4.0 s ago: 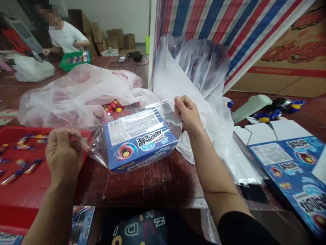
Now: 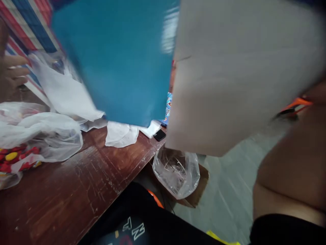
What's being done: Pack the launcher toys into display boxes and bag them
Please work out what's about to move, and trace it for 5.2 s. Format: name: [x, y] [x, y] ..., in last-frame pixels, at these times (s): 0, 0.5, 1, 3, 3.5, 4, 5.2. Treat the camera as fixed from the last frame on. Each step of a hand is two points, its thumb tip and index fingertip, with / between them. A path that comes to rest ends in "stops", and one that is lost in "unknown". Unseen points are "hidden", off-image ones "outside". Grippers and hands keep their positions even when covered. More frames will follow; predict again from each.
folding display box with cyan insert: hidden hidden [63, 184] [54, 202] [70, 149] [65, 172] [56, 173]

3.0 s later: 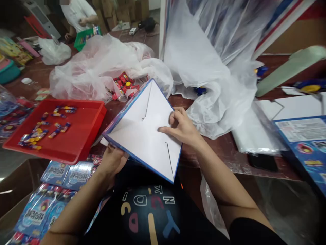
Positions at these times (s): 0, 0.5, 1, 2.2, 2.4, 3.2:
folding display box with cyan insert: [147, 129] [167, 97] [149, 112] [141, 108] [146, 113] [145, 111]
right hand: [159, 129]/[172, 123] [215, 111]/[219, 104] unknown

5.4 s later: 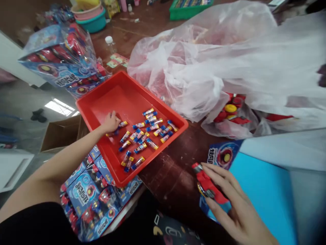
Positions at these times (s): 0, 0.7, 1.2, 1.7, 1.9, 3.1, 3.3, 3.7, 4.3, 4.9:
folding display box with cyan insert: [260, 187] [260, 187] [260, 187] [260, 187] [258, 188] [316, 227] [316, 227] [316, 227] [316, 227] [325, 234]
red launcher toy: [210, 189] [242, 242] outside outside [303, 184] hidden hidden [291, 172] stops
red launcher toy: hidden hidden hidden hidden hidden hidden [229, 121] [272, 222] outside outside
blue candy tube with yellow cap: [120, 125] [188, 202] [225, 206] [293, 193] [271, 172] hidden hidden hidden hidden hidden
blue candy tube with yellow cap: hidden hidden hidden hidden hidden [169, 124] [169, 124] [203, 178] [235, 226] [308, 223]
left hand: [121, 119]/[118, 114] [195, 215]/[193, 211] [232, 218]/[236, 208] outside/[283, 225] [246, 241]/outside [169, 130]/[165, 131] [167, 132]/[166, 128] [206, 189]/[211, 175] [235, 234]/[247, 222] outside/[264, 197]
right hand: [208, 193]/[203, 169] outside/[228, 230] outside/[304, 223] outside [308, 195]/[304, 168] unknown

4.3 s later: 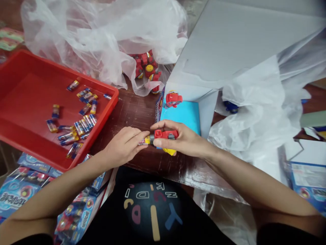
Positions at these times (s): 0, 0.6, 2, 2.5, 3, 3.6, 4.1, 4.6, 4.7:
red launcher toy: [166, 136] [200, 115] [176, 111] stops
red launcher toy: hidden hidden [153, 87] [146, 130] [166, 135] [199, 136] [177, 128] stops
blue candy tube with yellow cap: [144, 141] [175, 118] hidden hidden hidden hidden hidden hidden hidden
blue candy tube with yellow cap: hidden hidden [102, 96] [125, 136] [147, 142] [167, 139] hidden hidden hidden
left hand: [146, 146]/[149, 134] [171, 153]/[162, 117] [103, 100]/[101, 97] [127, 140]/[131, 131] [144, 145]/[150, 135] [168, 154]/[159, 124] [183, 154]/[165, 120] [110, 121]/[100, 104] [87, 114]/[86, 109]
right hand: [155, 145]/[154, 129] [186, 122]/[191, 104] [145, 94]/[148, 86] [143, 135]/[136, 130] [155, 135]/[154, 124] [197, 144]/[197, 122] [181, 133]/[176, 128] [136, 75]/[137, 71] [132, 78]/[130, 70]

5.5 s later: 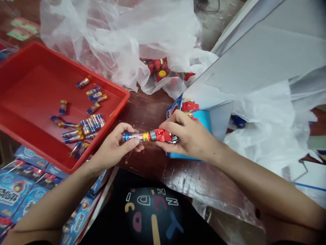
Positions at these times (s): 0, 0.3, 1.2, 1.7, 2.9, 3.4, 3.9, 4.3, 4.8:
red launcher toy: [164, 136] [174, 151] [215, 167] [221, 171] [194, 160] stops
red launcher toy: hidden hidden hidden hidden hidden hidden hidden [194, 144] [235, 191]
blue candy tube with yellow cap: [135, 137] [151, 155] [191, 164] [201, 174] hidden hidden hidden hidden hidden
blue candy tube with yellow cap: hidden hidden hidden hidden hidden hidden [105, 111] [123, 120] [191, 176]
left hand: [140, 140]/[136, 134] [154, 160]/[161, 149] [182, 185]/[181, 142] [195, 170]/[196, 163] [124, 123]/[126, 107] unknown
right hand: [157, 143]/[159, 132] [167, 158]/[174, 151] [222, 182]/[227, 155] [238, 193]/[243, 160] [194, 161]/[186, 139] [147, 73]/[149, 61] unknown

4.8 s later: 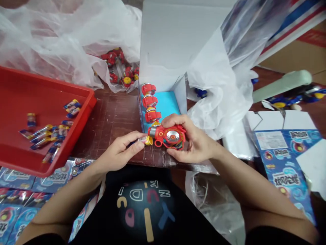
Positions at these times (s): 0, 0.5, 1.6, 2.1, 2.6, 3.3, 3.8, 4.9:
red launcher toy: [170, 137] [182, 151] [184, 127] [189, 130] stops
red launcher toy: hidden hidden hidden hidden [120, 79] [161, 125] [175, 119] [216, 95]
blue candy tube with yellow cap: [144, 140] [149, 146] hidden hidden hidden hidden hidden hidden
blue candy tube with yellow cap: hidden hidden hidden hidden [70, 101] [130, 129] [149, 126] [190, 101]
left hand: [143, 144]/[151, 137] [157, 153]/[160, 146] [165, 135]/[173, 129] [65, 104]/[64, 98] [74, 105]/[72, 102] [135, 132]/[140, 124] [146, 130]/[154, 118] [162, 96]/[153, 66]
right hand: [169, 150]/[166, 129] [178, 161]/[178, 149] [185, 132]/[181, 130] [118, 88]/[118, 84] [122, 85]/[118, 75] [154, 131]/[149, 121] [169, 134]/[166, 110] [212, 104]/[212, 88]

